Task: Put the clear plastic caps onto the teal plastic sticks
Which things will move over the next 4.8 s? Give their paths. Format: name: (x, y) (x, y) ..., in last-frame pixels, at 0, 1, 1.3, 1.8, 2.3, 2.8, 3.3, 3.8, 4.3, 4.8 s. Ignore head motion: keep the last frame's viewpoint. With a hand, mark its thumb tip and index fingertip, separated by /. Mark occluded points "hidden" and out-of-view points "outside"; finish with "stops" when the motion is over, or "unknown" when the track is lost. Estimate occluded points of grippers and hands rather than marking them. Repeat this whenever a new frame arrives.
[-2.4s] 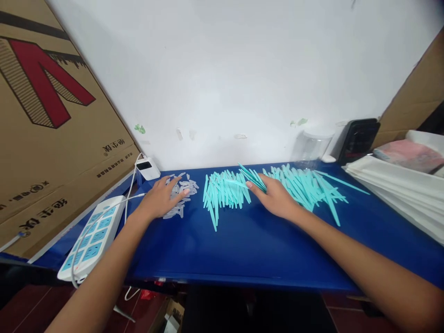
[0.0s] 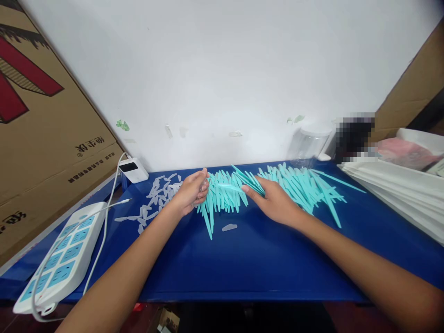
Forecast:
bunch of teal plastic sticks: (251, 181) (260, 174) (260, 172) (260, 175) (260, 176) (256, 178) (256, 178) (256, 183) stops
handful of clear plastic caps: (202, 187) hidden hidden hidden hidden hidden hidden (206, 189) (210, 191) (211, 191)
teal plastic stick: (233, 187) (242, 178) (242, 179) (239, 184) (239, 185) (240, 190) (237, 185) (241, 201) (240, 196) (241, 202)
left hand: (210, 168)/(209, 178) (236, 227)/(231, 228) (228, 197)/(224, 205) (217, 185)/(214, 185) (209, 184)/(216, 181) (217, 189)/(227, 187) (220, 181)/(221, 179) (217, 177)/(219, 175) (222, 179)/(224, 184) (220, 178)/(222, 184)
right hand: (243, 186)/(256, 194) (250, 177)/(260, 186) (251, 178)/(260, 186) (249, 182)/(261, 189) (248, 182)/(258, 190) (246, 188)/(257, 197) (247, 184)/(254, 194) (245, 189)/(250, 200) (246, 192)/(254, 201) (246, 192)/(249, 198)

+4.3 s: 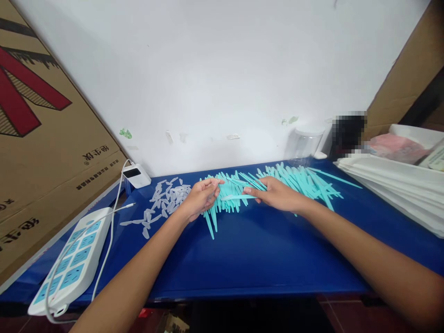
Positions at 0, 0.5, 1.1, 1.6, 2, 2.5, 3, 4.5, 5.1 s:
bunch of teal plastic sticks: (255, 182) (254, 183) (259, 177) (266, 169) (265, 170) (264, 169) (257, 180) (253, 184) (259, 175)
clear plastic cap: hidden hidden (281, 258) (288, 264) (268, 237) (247, 207) hidden hidden hidden
teal plastic stick: (239, 197) (240, 202) (240, 194) (250, 178) (248, 180) (249, 180) (240, 196) (239, 201) (240, 189)
left hand: (221, 181)/(224, 186) (219, 180)/(221, 186) (217, 179)/(217, 191) (293, 269)/(280, 249) (281, 249)/(278, 238) (248, 200)/(245, 203) (221, 174)/(218, 178) (232, 187)/(220, 200) (223, 184)/(218, 199)
right hand: (244, 193)/(253, 201) (244, 192)/(248, 198) (247, 181)/(251, 187) (256, 168)/(254, 175) (255, 170)/(253, 178) (253, 171)/(256, 179) (246, 188)/(250, 195) (242, 194)/(252, 200) (246, 183)/(255, 192)

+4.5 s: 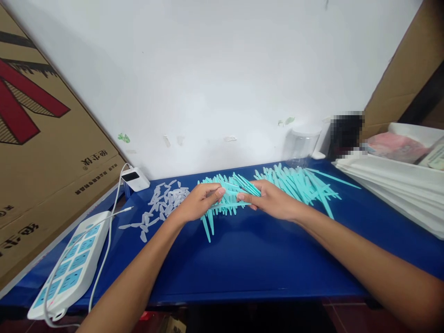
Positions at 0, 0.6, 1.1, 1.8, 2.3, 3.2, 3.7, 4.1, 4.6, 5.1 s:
bunch of teal plastic sticks: (248, 186) (254, 177) (252, 180) (248, 184) (247, 186) (250, 189) (258, 179) (288, 168) (226, 220) (229, 204)
handful of clear plastic caps: hidden hidden hidden hidden hidden hidden hidden (206, 194) (215, 201) (215, 200)
teal plastic stick: (234, 203) (235, 191) (235, 191) (234, 195) (247, 219) (245, 220) (262, 205) hidden hidden hidden
left hand: (227, 189)/(216, 202) (219, 186)/(215, 201) (224, 186)/(218, 200) (226, 188)/(223, 199) (227, 186)/(217, 199) (225, 187)/(216, 200) (214, 176)/(217, 191) (212, 174)/(213, 188) (217, 189)/(217, 195) (225, 192)/(221, 203)
right hand: (237, 196)/(248, 202) (241, 184)/(251, 193) (240, 187)/(255, 198) (238, 194)/(248, 205) (238, 192)/(240, 204) (236, 201)/(241, 209) (245, 191)/(259, 204) (280, 170)/(289, 171) (214, 232)/(216, 219) (220, 218)/(222, 211)

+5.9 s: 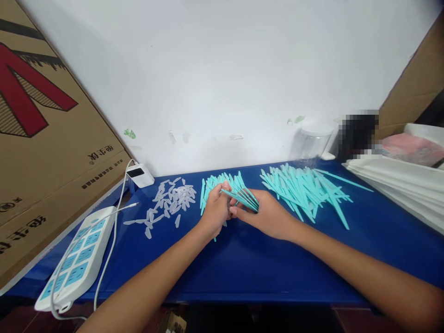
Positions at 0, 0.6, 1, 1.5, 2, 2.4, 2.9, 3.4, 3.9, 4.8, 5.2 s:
bunch of teal plastic sticks: (245, 199) (251, 190) (262, 178) (260, 180) (267, 175) (267, 179) (271, 176) (271, 177) (269, 177) (262, 183) (266, 180)
clear plastic cap: hidden (235, 203) (241, 189) (238, 191) (230, 181) (231, 184) (231, 187) (232, 188) (232, 188) (237, 193) (237, 193)
teal plastic stick: hidden hidden hidden hidden (247, 178) (244, 182) (245, 184) (245, 185) (244, 185) (243, 188) (248, 190)
left hand: (235, 181)/(231, 196) (233, 181)/(233, 192) (237, 183)/(240, 196) (240, 188)/(242, 199) (226, 179)/(227, 189) (228, 182)/(227, 192) (228, 184)/(226, 193) (229, 185)/(227, 194) (228, 184)/(228, 193) (234, 188)/(233, 199) (236, 187)/(233, 199)
right hand: (233, 211)/(233, 209) (239, 203)/(237, 207) (248, 186)/(248, 189) (241, 189)/(246, 186) (250, 179)/(259, 188) (249, 186)/(256, 190) (254, 181)/(263, 182) (254, 182)/(259, 181) (253, 184)/(258, 181) (248, 187)/(254, 186) (251, 182)/(254, 185)

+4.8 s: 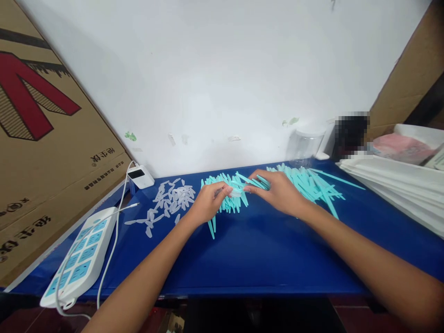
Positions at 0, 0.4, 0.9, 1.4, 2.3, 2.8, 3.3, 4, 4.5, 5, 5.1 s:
bunch of teal plastic sticks: (258, 182) (261, 179) (276, 165) (260, 183) (272, 170) (287, 163) (257, 189) (259, 184) (268, 174) (278, 163) (280, 160)
clear plastic cap: (234, 192) (234, 192) (217, 177) hidden hidden hidden hidden hidden hidden hidden hidden
teal plastic stick: (240, 188) (244, 189) (234, 170) (245, 175) (244, 172) (227, 163) (224, 162) (223, 163) (231, 166) (238, 165) (241, 166)
teal plastic stick: hidden hidden hidden (238, 185) (248, 183) (235, 173) (231, 171) (231, 171) (238, 176) (242, 178) (245, 180)
left hand: (231, 187)/(231, 198) (232, 186)/(230, 198) (213, 173)/(214, 184) (222, 178)/(222, 188) (225, 180)/(224, 190) (211, 173)/(211, 183) (208, 171)/(209, 182) (208, 172)/(209, 182) (215, 174)/(216, 185) (218, 176)/(219, 187) (218, 177)/(220, 187)
right hand: (244, 186)/(250, 186) (247, 182)/(251, 185) (262, 164)/(266, 174) (245, 187)/(250, 194) (257, 168)/(257, 178) (263, 163)/(267, 157) (244, 188)/(244, 188) (247, 188)/(243, 191) unknown

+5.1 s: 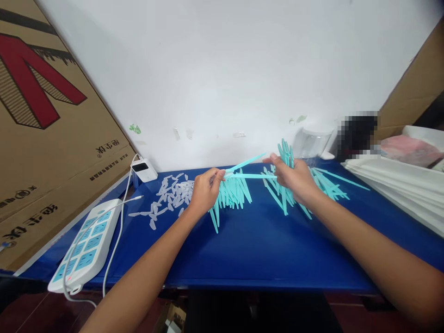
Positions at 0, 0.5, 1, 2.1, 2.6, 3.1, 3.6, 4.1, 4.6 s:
bunch of teal plastic sticks: (287, 157) (286, 157) (274, 170) (291, 171) (263, 177) (265, 177) (268, 176) (272, 172) (266, 177)
teal plastic stick: (246, 162) (248, 167) (244, 175) hidden hidden hidden hidden hidden hidden
left hand: (224, 172)/(224, 182) (228, 174)/(227, 185) (222, 171)/(220, 182) (222, 173)/(221, 180) (232, 184)/(233, 180) (232, 179)/(234, 186) (238, 185)/(235, 187) (237, 187)/(231, 195) (240, 185)/(233, 199)
right hand: (268, 155)/(264, 165) (265, 159)/(267, 167) (257, 173)/(264, 184) (287, 177)/(299, 177) (257, 180)/(262, 185) (252, 183)/(258, 191) (255, 182)/(260, 189) (258, 180)/(265, 188) (249, 184)/(261, 192)

